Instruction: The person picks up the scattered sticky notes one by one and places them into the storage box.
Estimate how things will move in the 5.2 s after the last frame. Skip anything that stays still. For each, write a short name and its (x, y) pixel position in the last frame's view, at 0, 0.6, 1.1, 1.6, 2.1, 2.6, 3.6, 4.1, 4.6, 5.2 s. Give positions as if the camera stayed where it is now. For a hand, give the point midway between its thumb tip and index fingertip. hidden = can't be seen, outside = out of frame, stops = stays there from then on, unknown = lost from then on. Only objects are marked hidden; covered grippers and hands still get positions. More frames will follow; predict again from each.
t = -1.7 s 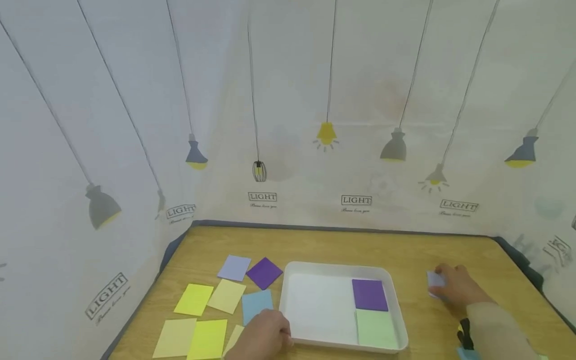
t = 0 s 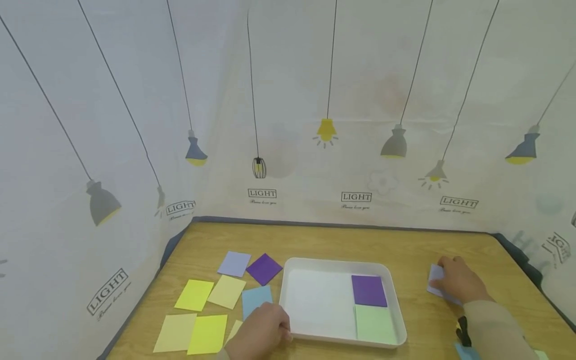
lavender sticky note pad: (445, 283) (447, 284) (446, 282) (427, 272) (406, 269) (384, 268) (347, 289) (338, 305) (338, 315) (338, 319)
right hand: (428, 270) (435, 263) (433, 258) (413, 250) (392, 248) (373, 250) (337, 270) (329, 281) (328, 290) (330, 294)

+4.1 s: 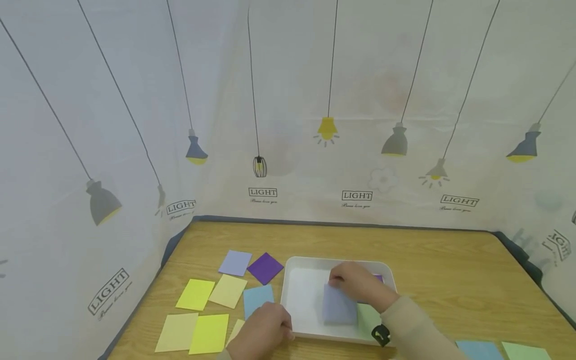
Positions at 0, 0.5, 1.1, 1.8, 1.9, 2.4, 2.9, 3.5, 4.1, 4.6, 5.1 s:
lavender sticky note pad: (339, 304) (340, 313) (339, 318) stops
right hand: (330, 280) (329, 289) (332, 293) (337, 286) (339, 285) (352, 282) (366, 286) (384, 290) (411, 300) (441, 321) (452, 335)

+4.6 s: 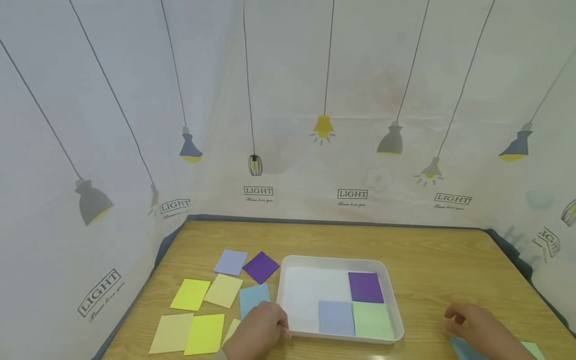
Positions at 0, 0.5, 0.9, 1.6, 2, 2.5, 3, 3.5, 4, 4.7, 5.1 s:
light blue sticky note pad: (470, 351) (470, 351) (470, 351) (475, 353) (476, 350) (452, 321) (426, 304) (409, 295) (385, 291) (360, 294) (341, 299)
right hand: (435, 318) (446, 331) (447, 332) (448, 333) (452, 321) (434, 290) (412, 276) (398, 271) (374, 269) (349, 274) (332, 278)

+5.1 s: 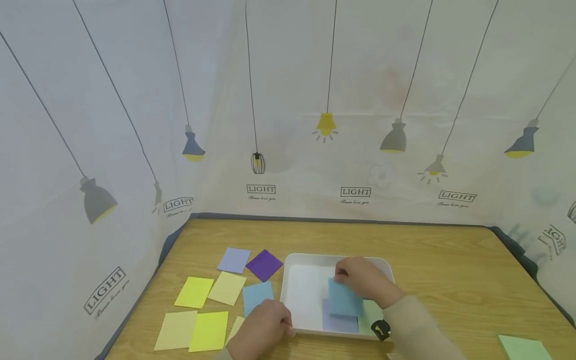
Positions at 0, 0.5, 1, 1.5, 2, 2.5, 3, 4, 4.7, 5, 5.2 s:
light blue sticky note pad: (346, 298) (329, 303) (313, 307) (305, 310) stops
right hand: (336, 276) (319, 281) (305, 283) (296, 288) (297, 294) (297, 297) (297, 296) (334, 285) (354, 291) (359, 293) (362, 293)

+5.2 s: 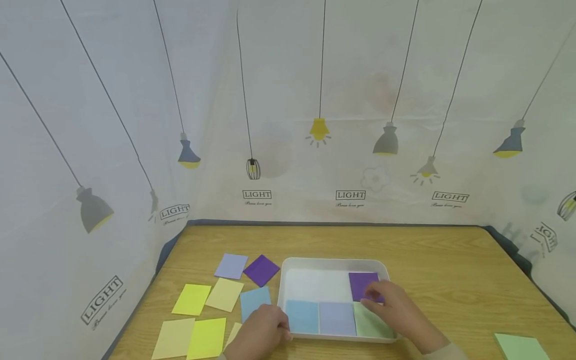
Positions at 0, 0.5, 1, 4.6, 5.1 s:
pale green sticky note pad: (522, 349) (522, 349) (522, 349) (517, 350) (479, 328)
right hand: (359, 295) (377, 297) (398, 304) (482, 321) (446, 295)

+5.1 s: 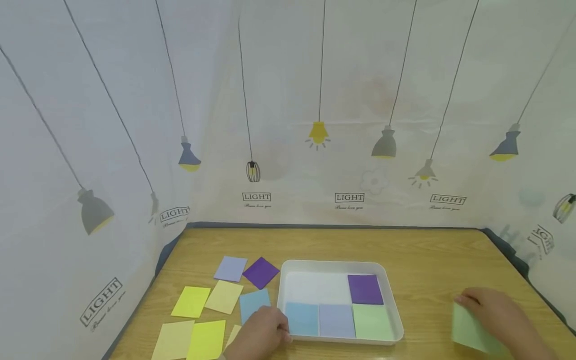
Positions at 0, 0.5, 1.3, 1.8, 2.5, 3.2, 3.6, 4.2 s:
pale green sticky note pad: (478, 329) (438, 312) (412, 306) (390, 306) (376, 315) (374, 320) stops
right hand: (445, 297) (413, 283) (387, 280) (370, 282) (354, 291) (354, 295) stops

